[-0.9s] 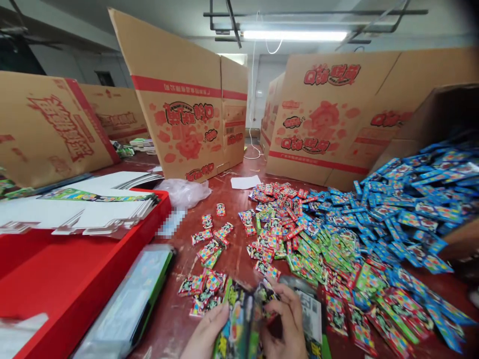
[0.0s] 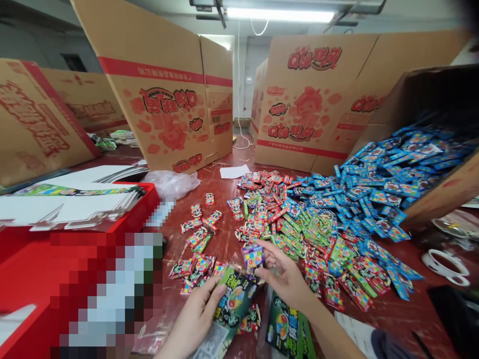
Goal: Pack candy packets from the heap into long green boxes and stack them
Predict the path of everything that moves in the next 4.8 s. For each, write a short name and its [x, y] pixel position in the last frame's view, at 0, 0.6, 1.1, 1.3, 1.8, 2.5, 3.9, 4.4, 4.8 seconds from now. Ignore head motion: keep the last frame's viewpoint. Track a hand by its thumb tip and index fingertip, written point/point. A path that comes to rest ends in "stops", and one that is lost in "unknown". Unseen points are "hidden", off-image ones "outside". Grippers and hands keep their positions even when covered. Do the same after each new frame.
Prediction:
long green candy box: [227, 311] [231, 306] [204, 305] [207, 305] [235, 307] [235, 322] [231, 306] [244, 305] [250, 296]
purple candy packet: [253, 259] [263, 265] [242, 270] [242, 270] [242, 270] [242, 270] [265, 254] [251, 263] hidden
red candy packet: hidden hidden hidden [246, 244] [260, 253] [261, 275] hidden hidden hidden
left hand: [230, 286]/[237, 280] [225, 287]/[230, 293] [196, 292]/[206, 294] [200, 291]/[208, 292] [233, 287]/[238, 286] [242, 291]/[245, 300] [226, 278]/[232, 283] [241, 284]/[247, 289] [245, 272]/[251, 275]
right hand: [259, 269]/[256, 242] [268, 261]/[262, 248] [246, 237]/[239, 230] [246, 245]/[244, 243] [269, 260]/[274, 235] [262, 281]/[253, 266] [265, 245]/[264, 240] [255, 263]/[251, 251] [258, 264]/[261, 265]

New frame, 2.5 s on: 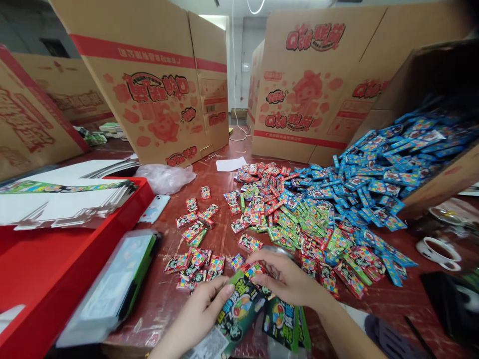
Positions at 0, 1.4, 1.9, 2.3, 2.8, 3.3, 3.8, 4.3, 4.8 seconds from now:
long green candy box: [228, 319] [225, 302] [238, 301] [244, 292] [246, 299] [248, 307] [251, 314] [266, 311] [253, 338]
purple candy packet: [237, 262] [260, 248] [246, 258] hidden hidden hidden hidden hidden hidden
blue candy packet: hidden hidden hidden hidden [290, 192] [285, 221] [284, 244] [272, 261] [256, 286]
left hand: [236, 287]/[239, 296] [220, 274]/[226, 279] [235, 281]/[241, 284] [239, 269]/[246, 270] unknown
right hand: [256, 277]/[247, 262] [260, 240]/[259, 234] [250, 258]/[246, 246] [252, 260]/[256, 260] [288, 195]/[289, 191] [287, 221]/[288, 206] [284, 232]/[271, 232] [274, 258]/[269, 249] [254, 298]/[249, 280]

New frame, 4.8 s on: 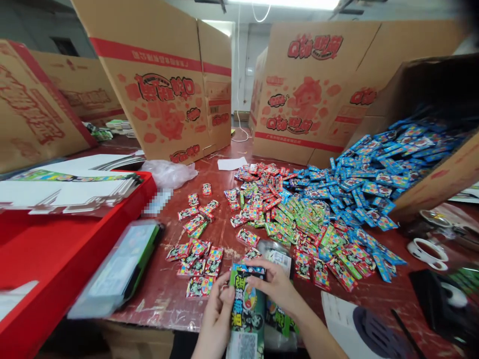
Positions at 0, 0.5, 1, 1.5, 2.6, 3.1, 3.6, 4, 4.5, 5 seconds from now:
long green candy box: [247, 314] [238, 334] [234, 319] [241, 308] [336, 332] [349, 350] outside [348, 358] [335, 332] [304, 290]
left hand: [235, 287]/[235, 274] [229, 297]/[223, 279] [233, 293]/[226, 286] [238, 286]/[233, 280] [343, 298]/[329, 293] [352, 319]/[340, 315] [350, 321]/[344, 317] [346, 300]/[343, 300] [330, 275]/[334, 278] [281, 254]/[260, 230]
right hand: [249, 279]/[245, 265] [243, 290]/[248, 272] [237, 286]/[238, 285] [244, 283]/[242, 280] [358, 295]/[352, 286] [350, 298]/[348, 299] [339, 293]/[334, 270] [371, 300]/[370, 286] [344, 281]/[343, 263] [322, 306]/[320, 266]

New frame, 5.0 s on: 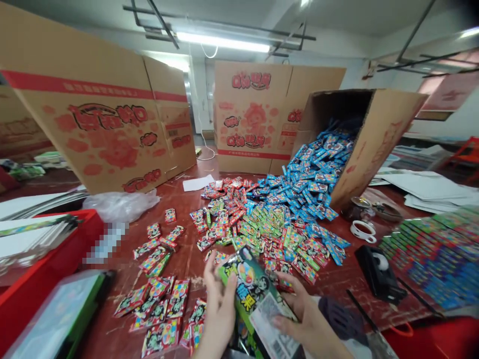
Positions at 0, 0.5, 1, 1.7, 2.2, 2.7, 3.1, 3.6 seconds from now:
long green candy box: [258, 304] [257, 338] outside outside outside outside stops
left hand: [235, 273]/[215, 251] [258, 327]/[248, 288] [231, 339]/[223, 327] [255, 313]/[253, 306] [248, 332]/[251, 329] [248, 317]/[250, 322] [256, 335]/[250, 330] [239, 317]/[244, 330]
right hand: [276, 316]/[274, 273] [272, 269]/[272, 255] [246, 323]/[253, 297] [266, 310]/[270, 281] [259, 335]/[262, 295] [262, 320]/[264, 292] [263, 325]/[263, 298] [246, 314]/[250, 321]

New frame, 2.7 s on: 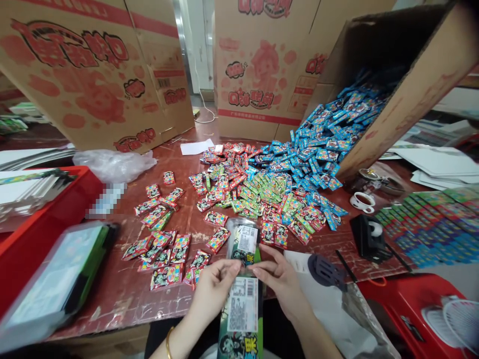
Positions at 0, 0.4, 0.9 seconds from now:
left hand: [243, 267]/[245, 271] [250, 281]/[244, 277] [235, 267]/[239, 276]
right hand: [256, 270]/[259, 248] [257, 273]/[258, 253] [241, 265]/[245, 270]

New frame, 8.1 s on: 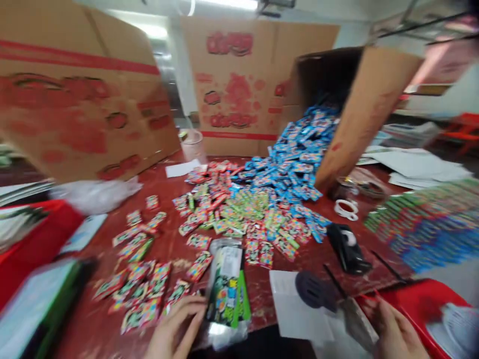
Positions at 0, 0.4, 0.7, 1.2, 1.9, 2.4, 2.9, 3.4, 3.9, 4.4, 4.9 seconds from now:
long green candy box: [225, 283] [226, 280] [228, 275] [220, 272] [212, 324] [172, 314] [142, 319] [176, 325] [160, 314] [164, 315] [168, 322]
green candy packet: hidden hidden hidden hidden hidden hidden hidden hidden [211, 231] [200, 238] [194, 270]
right hand: [372, 301]/[372, 298] [217, 253]/[221, 248] [216, 257]/[219, 251] [206, 268]/[215, 269] [212, 295]/[223, 300] [169, 297]/[175, 297] [145, 331]/[152, 321] [163, 321]/[161, 313] [211, 236]/[206, 228] [205, 232]/[209, 225] [191, 261]/[187, 263]

